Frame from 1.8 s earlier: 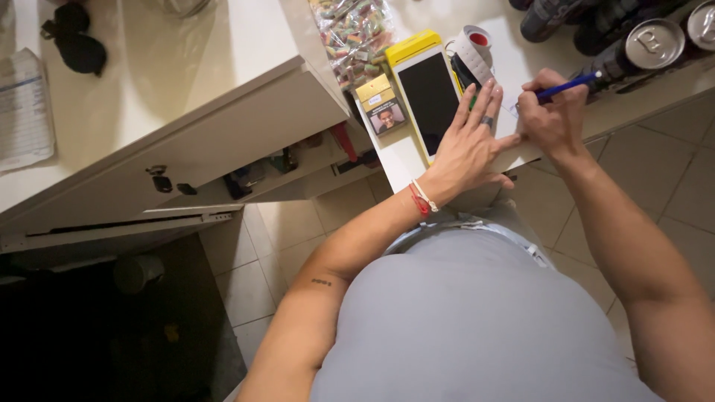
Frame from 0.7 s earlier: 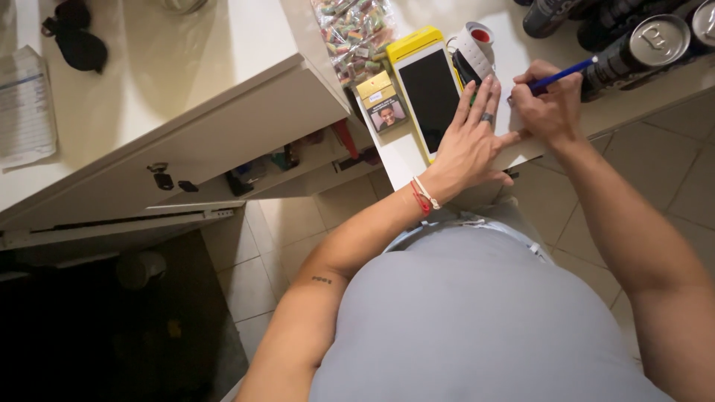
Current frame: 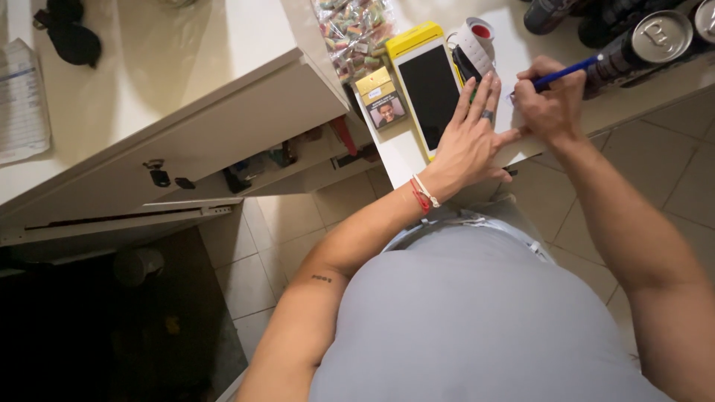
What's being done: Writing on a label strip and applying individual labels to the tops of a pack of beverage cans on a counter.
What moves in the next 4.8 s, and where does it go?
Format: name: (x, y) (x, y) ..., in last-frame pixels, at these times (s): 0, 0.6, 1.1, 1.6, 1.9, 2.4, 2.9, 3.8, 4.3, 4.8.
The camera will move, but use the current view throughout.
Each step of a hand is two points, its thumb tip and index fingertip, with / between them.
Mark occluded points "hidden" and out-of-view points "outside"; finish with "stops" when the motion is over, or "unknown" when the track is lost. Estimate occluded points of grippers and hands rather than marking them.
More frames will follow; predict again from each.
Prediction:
blue pen: (557, 75) (524, 26) (513, 32) stops
white label roll with trailing strip: (477, 53) (476, 54) (480, 57) (480, 62) (479, 65) (542, 81) (613, 90) (560, 77) stops
small white label: hidden hidden hidden hidden hidden (665, 139) outside outside outside hidden
left hand: (512, 182)/(520, 135) (510, 184)/(534, 130) (532, 131)/(515, 98) (542, 112)/(532, 106) (539, 96)/(530, 97) (672, 140)/(688, 128) outside outside outside outside
right hand: (523, 80)/(519, 83) (525, 65)/(533, 41) (548, 118)/(549, 104) (551, 131)/(552, 106) (552, 135)/(550, 114) (673, 131)/(643, 141) outside outside outside outside

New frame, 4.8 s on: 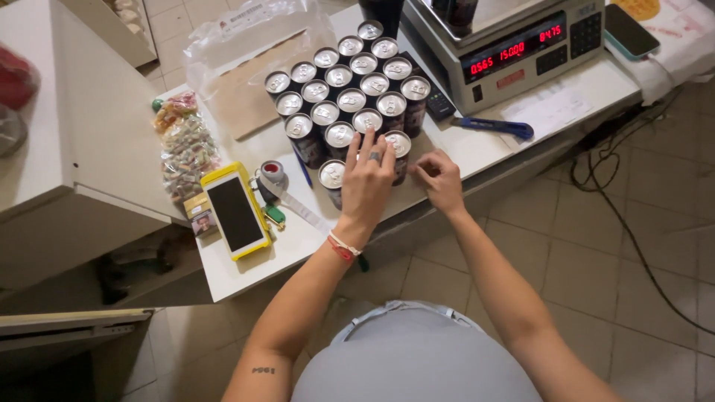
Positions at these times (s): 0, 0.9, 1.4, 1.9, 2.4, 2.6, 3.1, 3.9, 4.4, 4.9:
white label roll with trailing strip: (280, 193) (257, 195) (239, 193) (208, 206) (148, 219) (155, 233) (155, 233) (155, 233) (213, 213) (232, 207)
small white label: hidden hidden hidden (282, 235) (321, 242) (378, 207) (372, 190) hidden hidden hidden
left hand: (389, 155)/(391, 143) (278, 238)/(269, 230) (295, 231)/(291, 222) (273, 235)/(269, 231) (280, 245)/(288, 245) (323, 207)/(336, 192) (354, 181)/(359, 175) (269, 193)/(259, 177) (290, 238)/(283, 222) (287, 234)/(284, 227)
right hand: (409, 164)/(414, 165) (305, 229)/(302, 204) (301, 233)/(305, 206) (293, 228)/(291, 225) (323, 236)/(326, 236) (375, 203)/(378, 205) (371, 187)/(377, 193) (327, 225)/(328, 226) (292, 236)/(291, 229) (299, 238)/(296, 225)

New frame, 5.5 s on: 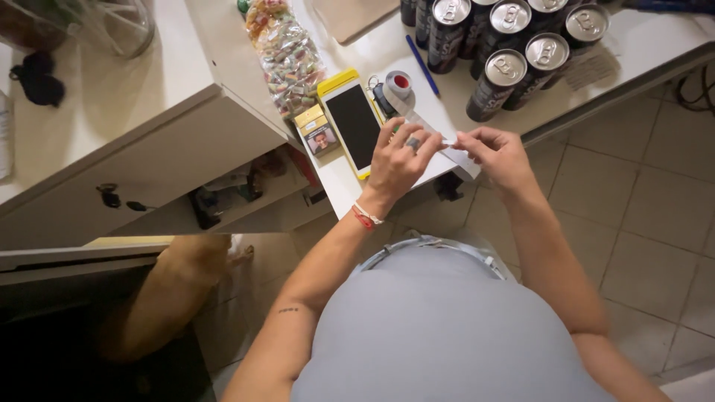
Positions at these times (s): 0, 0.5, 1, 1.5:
small white label: (450, 141) (476, 136) (510, 99) (502, 99)
left hand: (445, 140)/(438, 137) (473, 136)/(471, 131) (494, 86)/(514, 61) (494, 89)/(513, 59)
right hand: (454, 136)/(455, 142) (478, 129)/(478, 132) (517, 93)/(516, 102) (505, 93)/(504, 115)

